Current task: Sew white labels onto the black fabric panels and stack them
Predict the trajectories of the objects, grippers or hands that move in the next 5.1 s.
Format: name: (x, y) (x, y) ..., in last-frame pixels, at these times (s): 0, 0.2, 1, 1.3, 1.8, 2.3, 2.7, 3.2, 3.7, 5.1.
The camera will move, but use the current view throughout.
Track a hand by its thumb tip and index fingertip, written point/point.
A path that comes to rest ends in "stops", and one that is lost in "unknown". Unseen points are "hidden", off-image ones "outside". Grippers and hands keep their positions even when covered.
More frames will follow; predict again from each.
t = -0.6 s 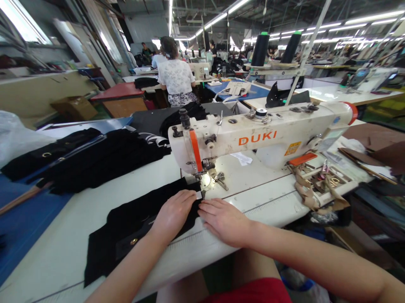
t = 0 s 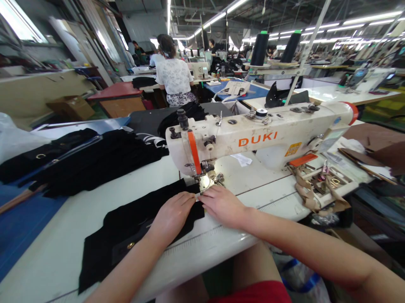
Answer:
black fabric panel with gold clasp: (139, 229) (138, 229) (146, 212) (145, 213) (146, 209) (145, 209) (145, 212) (145, 211) (146, 210) (61, 242)
white label strip: (197, 197) (197, 197) (195, 187) (174, 191) (175, 188) (175, 187) (174, 189) (175, 189) (175, 187) (145, 199)
left hand: (191, 204)/(197, 201) (193, 202)/(197, 199) (193, 185)/(195, 179) (195, 199)/(198, 189) (196, 198)/(200, 187) (196, 197)/(200, 187) (195, 198)/(199, 188) (195, 198)/(199, 188) (195, 197)/(199, 187) (148, 206)/(153, 187)
right hand: (203, 207)/(200, 204) (202, 205)/(201, 203) (203, 193)/(204, 194) (203, 193)/(203, 194) (202, 189)/(203, 190) (203, 192)/(203, 192) (203, 192)/(203, 193) (203, 191)/(203, 193) (203, 191)/(203, 192) (248, 196)/(239, 194)

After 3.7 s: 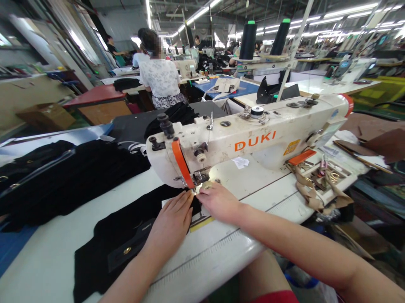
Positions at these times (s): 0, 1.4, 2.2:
black fabric panel with gold clasp: (133, 236) outside outside
white label strip: (167, 202) (128, 226) (73, 265)
left hand: (191, 210)/(195, 196) (134, 231)/(140, 206) (172, 167)/(173, 177)
right hand: (200, 201)/(200, 202) (250, 203)/(240, 202) unknown

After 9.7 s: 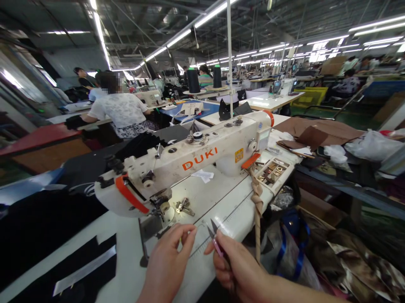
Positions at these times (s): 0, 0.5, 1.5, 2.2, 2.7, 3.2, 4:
pink thread snips on a tan strap: (216, 242) (207, 247) (274, 167) (267, 169) stops
orange sewing machine handwheel: (270, 119) (270, 119) (270, 119) (266, 121) (264, 120) (263, 118) (238, 147)
thin black sewing thread: (198, 226) (197, 227) (176, 244) (160, 249) (177, 249) (180, 250) (159, 230)
left hand: (194, 232)/(195, 235) (193, 232)/(193, 232) (170, 247)/(175, 254) (156, 255)/(163, 260) (174, 255)/(183, 256) (178, 256)/(184, 260) (160, 233)/(161, 237)
right hand: (216, 229)/(209, 253) (206, 227)/(201, 258) (266, 169)/(267, 167) (260, 110)/(259, 119) unknown

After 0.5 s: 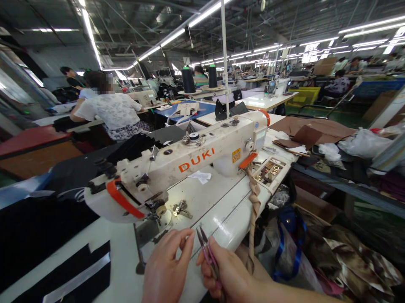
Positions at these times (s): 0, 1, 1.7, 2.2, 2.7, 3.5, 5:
pink thread snips on a tan strap: (206, 250) (271, 167) (264, 168) stops
orange sewing machine handwheel: (266, 119) (266, 119) (262, 121) (261, 119) (259, 118) (235, 147) hidden
thin black sewing thread: (195, 231) (174, 249) (158, 255) (175, 254) (178, 255) (156, 234) (157, 220)
left hand: (191, 236)/(192, 236) (168, 253)/(173, 259) (153, 262)/(161, 266) (173, 261)/(181, 261) (176, 261)/(182, 265) (157, 238)/(158, 242) (155, 225)/(157, 222)
right hand: (205, 229)/(200, 262) (263, 169)/(265, 166) (257, 110)/(256, 119) unknown

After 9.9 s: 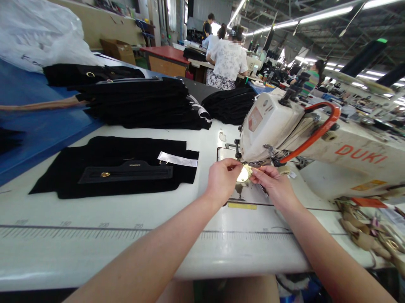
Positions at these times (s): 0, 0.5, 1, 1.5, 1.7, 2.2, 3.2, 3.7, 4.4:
thin black sewing thread: (244, 165) (247, 163) (245, 164) (245, 163) (245, 163) (245, 165) (249, 174) (256, 177) (265, 208)
left hand: (241, 167)/(244, 167) (243, 166)/(244, 167) (242, 168)/(244, 166) (242, 165)/(242, 165) (241, 164)/(241, 166) (243, 168)/(240, 163) (248, 180)/(243, 174) (241, 174)/(240, 170) (261, 212)/(264, 217)
right hand: (252, 169)/(255, 172) (250, 167)/(254, 171) (244, 165)/(249, 170) (245, 164)/(248, 170) (243, 163)/(247, 169) (250, 167)/(251, 172) (258, 182)/(260, 182) (265, 186)/(259, 183) (271, 215)/(266, 218)

